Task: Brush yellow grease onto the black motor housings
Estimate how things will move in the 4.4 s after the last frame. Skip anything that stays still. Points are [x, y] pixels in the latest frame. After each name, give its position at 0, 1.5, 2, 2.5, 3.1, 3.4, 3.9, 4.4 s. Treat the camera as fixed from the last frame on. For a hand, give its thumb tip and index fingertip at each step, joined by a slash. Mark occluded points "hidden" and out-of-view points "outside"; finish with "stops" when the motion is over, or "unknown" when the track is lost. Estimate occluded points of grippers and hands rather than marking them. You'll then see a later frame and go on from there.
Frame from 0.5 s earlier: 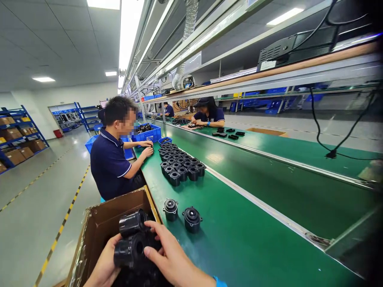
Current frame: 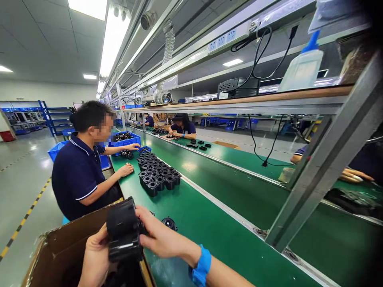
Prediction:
first bunch of black housings: [124, 231] [182, 189] stops
second bunch of black housings: hidden hidden hidden hidden hidden [118, 244] [103, 232] [117, 238]
left hand: [128, 246]/[121, 222] [132, 240]/[131, 236] unknown
right hand: [142, 244]/[125, 218] [177, 221]/[180, 225] [177, 221]/[178, 224] [177, 221]/[177, 225] [177, 220]/[177, 224] [176, 220]/[175, 223] [137, 227]/[135, 213] [135, 244]/[119, 218]

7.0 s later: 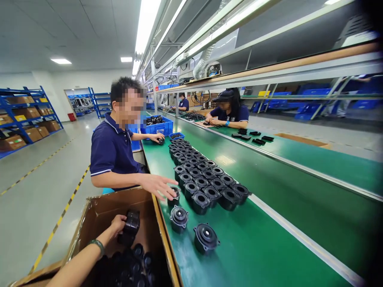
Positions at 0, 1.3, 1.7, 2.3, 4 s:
third bunch of black housings: [129, 227] [189, 245] [254, 222] [254, 222] [261, 226]

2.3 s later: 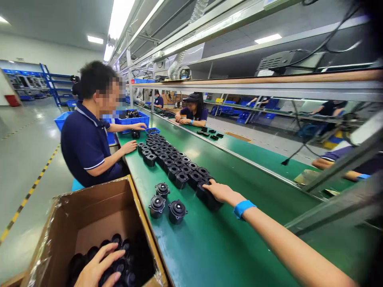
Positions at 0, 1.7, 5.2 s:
fourth bunch of black housings: hidden [110, 235] [197, 198]
left hand: [115, 270]/[124, 254] [117, 227]/[116, 222] unknown

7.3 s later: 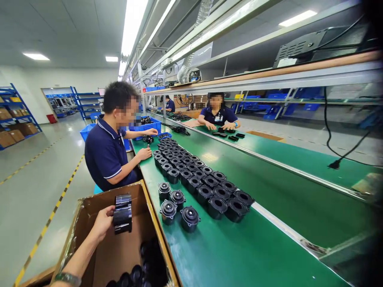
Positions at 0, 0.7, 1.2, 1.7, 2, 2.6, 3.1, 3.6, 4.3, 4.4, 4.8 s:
fifth bunch of black housings: [123, 214] [150, 261] [193, 244] [192, 163] [180, 158] stops
black motor housing: [190, 218] [190, 218] [190, 218] [190, 218] [190, 218] [190, 218] [224, 258] outside outside outside outside
black motor housing: [168, 211] [168, 211] [168, 211] [168, 211] [168, 211] [168, 211] [171, 213] [203, 251] outside stops
black motor housing: [177, 199] [177, 199] [177, 199] [177, 199] [177, 199] [177, 199] [220, 234] outside outside stops
black motor housing: [164, 191] [164, 191] [164, 191] [164, 191] [164, 191] [164, 191] [174, 195] [267, 268] outside stops

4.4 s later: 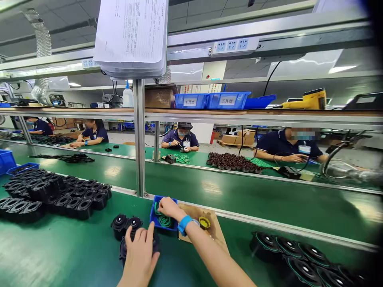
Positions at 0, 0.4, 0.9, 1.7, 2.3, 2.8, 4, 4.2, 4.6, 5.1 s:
black motor housing: [145, 243] [166, 261] [170, 264] [170, 262] [167, 260] [175, 260] [175, 258] [178, 257] [180, 264] [181, 266]
green rubber O-ring: hidden [176, 218] [170, 263] [170, 260] [169, 260] [179, 259] [178, 257] [180, 255] [182, 260] [183, 261]
wooden-handled brush: [217, 249] [217, 249] [217, 249] [217, 249] [217, 249] [216, 252] [229, 249] [232, 245] [214, 214] [215, 214]
left hand: [150, 249]/[154, 224] [165, 270]/[159, 238] [172, 280]/[167, 250] [168, 278]/[169, 273] [166, 274]/[170, 273] [177, 276]/[177, 265] [185, 274]/[176, 246] [189, 276]/[181, 249] [187, 278]/[179, 249] [185, 281]/[180, 250]
right hand: [156, 206]/[157, 202] [169, 211]/[169, 218] [172, 242]/[170, 254] [178, 278]/[171, 280] [203, 260]/[200, 266] [202, 245]/[203, 244] [222, 247]/[214, 238] [226, 235]/[218, 240] [212, 210]/[210, 221] [214, 209]/[212, 222]

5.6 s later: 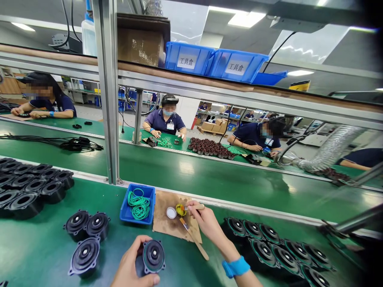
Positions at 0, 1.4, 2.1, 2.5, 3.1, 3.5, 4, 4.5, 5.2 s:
black motor housing: [152, 257] [152, 259] [153, 260] [153, 261] [156, 271] [153, 269] [152, 268] [152, 265] [150, 265]
green rubber O-ring: [153, 256] [153, 257] [154, 258] [155, 259] [158, 272] [157, 272] [158, 269] [158, 265] [156, 263]
wooden-handled brush: [192, 207] [200, 222] [179, 237] [183, 239] [190, 237] [187, 238] [181, 250] [174, 253] [162, 257]
left hand: [153, 277]/[151, 242] [155, 281]/[151, 245] [154, 283]/[151, 248] [155, 286]/[153, 249] outside/[153, 256] [146, 271]/[152, 259] [141, 272]/[152, 259] [142, 273]/[152, 258] [152, 277]/[152, 253]
right hand: [188, 204]/[186, 212] [203, 216]/[195, 220] [179, 236]/[177, 252] [181, 242]/[182, 269] [186, 242]/[181, 256] [184, 242]/[178, 253] [173, 267]/[168, 282] unknown

